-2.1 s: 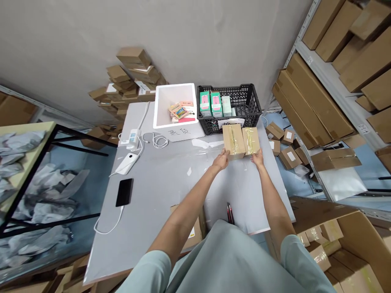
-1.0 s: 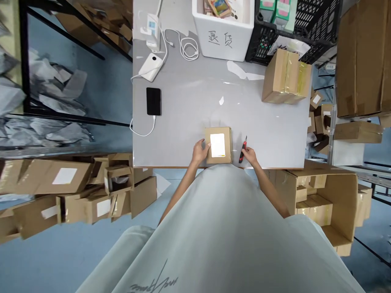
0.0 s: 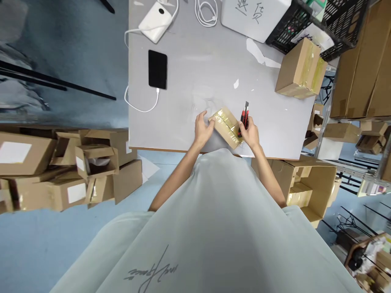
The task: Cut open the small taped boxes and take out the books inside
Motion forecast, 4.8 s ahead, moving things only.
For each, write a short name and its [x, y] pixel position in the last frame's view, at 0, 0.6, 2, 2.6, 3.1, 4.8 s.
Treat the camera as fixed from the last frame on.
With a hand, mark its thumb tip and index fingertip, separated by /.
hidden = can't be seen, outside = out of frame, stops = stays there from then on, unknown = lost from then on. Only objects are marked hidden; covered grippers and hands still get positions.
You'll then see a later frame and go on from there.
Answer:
small taped cardboard box with white label: [227, 128] [226, 126] [231, 127] [230, 133] [230, 134] [235, 143]
red and black utility knife: [244, 119] [225, 121] [247, 148] [258, 144] [256, 136] [257, 134]
left hand: [213, 119]/[207, 110] [216, 114]/[215, 114] [217, 114]/[216, 114] [211, 130]/[207, 127] [235, 138]/[242, 130] [236, 143]/[240, 136]
right hand: [239, 121]/[241, 120] [229, 125]/[222, 114] [254, 157]/[245, 146] [249, 145]/[250, 146] [243, 141]/[245, 138] [245, 138]/[244, 137]

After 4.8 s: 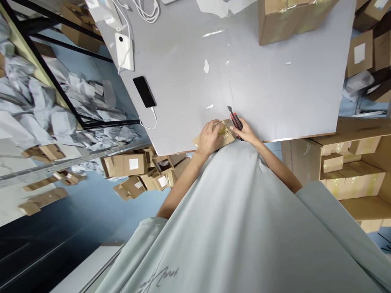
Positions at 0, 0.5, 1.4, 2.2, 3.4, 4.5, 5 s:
small taped cardboard box with white label: [215, 136] [213, 138] [211, 136] [221, 124] [222, 120] [219, 123] [218, 124]
red and black utility knife: [235, 120] [229, 112] [226, 113] [244, 111] [244, 116] [249, 110] [258, 113]
left hand: [221, 134]/[224, 125] [228, 141]/[228, 134] [233, 141]/[230, 134] [204, 131]/[201, 120] [201, 124]/[202, 108] [202, 127]/[203, 109] [218, 125]/[218, 110]
right hand: [229, 127]/[233, 123] [223, 125]/[228, 116] [224, 124]/[227, 118] [236, 114]/[244, 113] [231, 119]/[236, 103] [230, 120]/[233, 105] [256, 120]/[261, 114]

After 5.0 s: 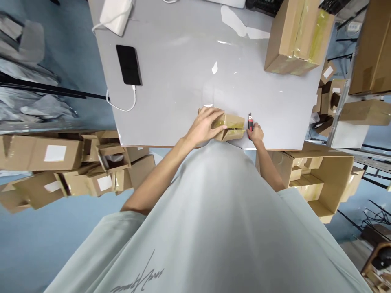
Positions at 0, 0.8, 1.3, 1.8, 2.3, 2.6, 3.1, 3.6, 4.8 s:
small taped cardboard box with white label: [225, 125] [237, 124] stops
red and black utility knife: [250, 125] [254, 133] [252, 131] [251, 130] [252, 142] [255, 137] [258, 114] [258, 120] [227, 137]
left hand: [226, 126]/[227, 113] [245, 122]/[245, 111] [246, 121]/[245, 111] [247, 123]/[246, 112] [248, 122]/[247, 116] [246, 121]/[247, 116] [234, 139]/[230, 112] [228, 143]/[223, 111] [224, 119]/[223, 117]
right hand: [248, 130]/[252, 126] [249, 138]/[254, 127] [249, 134]/[254, 122] [249, 131]/[253, 124] [250, 146]/[255, 140] [251, 139]/[256, 135] [257, 122]/[255, 121] [252, 123]/[253, 129] [226, 143]/[229, 132]

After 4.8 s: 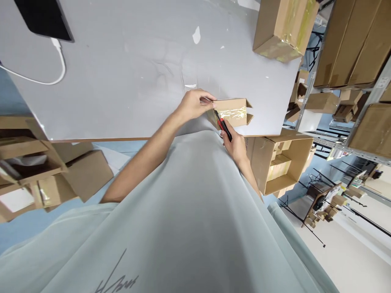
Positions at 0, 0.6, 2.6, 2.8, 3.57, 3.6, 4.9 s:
small taped cardboard box with white label: [231, 112] [231, 113] [228, 113] [214, 112] [207, 110] stops
red and black utility knife: [223, 125] [219, 121] [252, 102] [244, 103] [249, 110] [248, 110] [202, 112]
right hand: [223, 131]/[223, 119] [221, 130]/[223, 117] [232, 117]/[240, 103] [231, 114]/[233, 105] [248, 114]/[249, 102] [247, 114]/[250, 101] [206, 116]/[195, 109]

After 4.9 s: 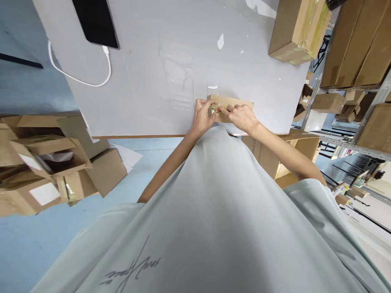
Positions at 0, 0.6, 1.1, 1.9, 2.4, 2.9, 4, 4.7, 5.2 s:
red and black utility knife: [227, 110] [265, 115] [257, 105] [246, 112] [253, 107] [243, 103] [225, 96] [223, 99] [226, 105]
left hand: [221, 115]/[217, 104] [215, 113]/[213, 102] [222, 114]/[218, 96] [231, 106]/[232, 94] [216, 112]/[217, 91] [218, 114]/[209, 92] [221, 122]/[215, 93] [219, 124]/[216, 92] [220, 127]/[222, 100]
right hand: [231, 114]/[220, 108] [271, 118]/[263, 113] [256, 113]/[251, 106] [241, 114]/[240, 109] [247, 115]/[246, 109] [234, 119]/[236, 109] [214, 116]/[218, 103] [219, 120]/[220, 108] [221, 124]/[222, 114]

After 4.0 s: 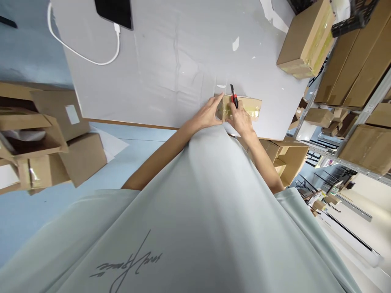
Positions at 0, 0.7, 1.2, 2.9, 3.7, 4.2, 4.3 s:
small taped cardboard box with white label: [241, 109] [241, 109] [241, 113] [257, 119] [262, 118] stops
red and black utility knife: [234, 98] [231, 100] [233, 106] [267, 124] [270, 123] [268, 129] [268, 132]
left hand: [226, 122]/[225, 93] [224, 123]/[226, 92] [225, 126]/[230, 101] [259, 134]/[262, 114] [262, 134]/[267, 115] stops
right hand: [221, 116]/[226, 104] [224, 119]/[226, 108] [226, 124]/[228, 115] [262, 125]/[268, 114] [268, 133]/[270, 120] [267, 136]/[267, 125] [267, 139]/[266, 129]

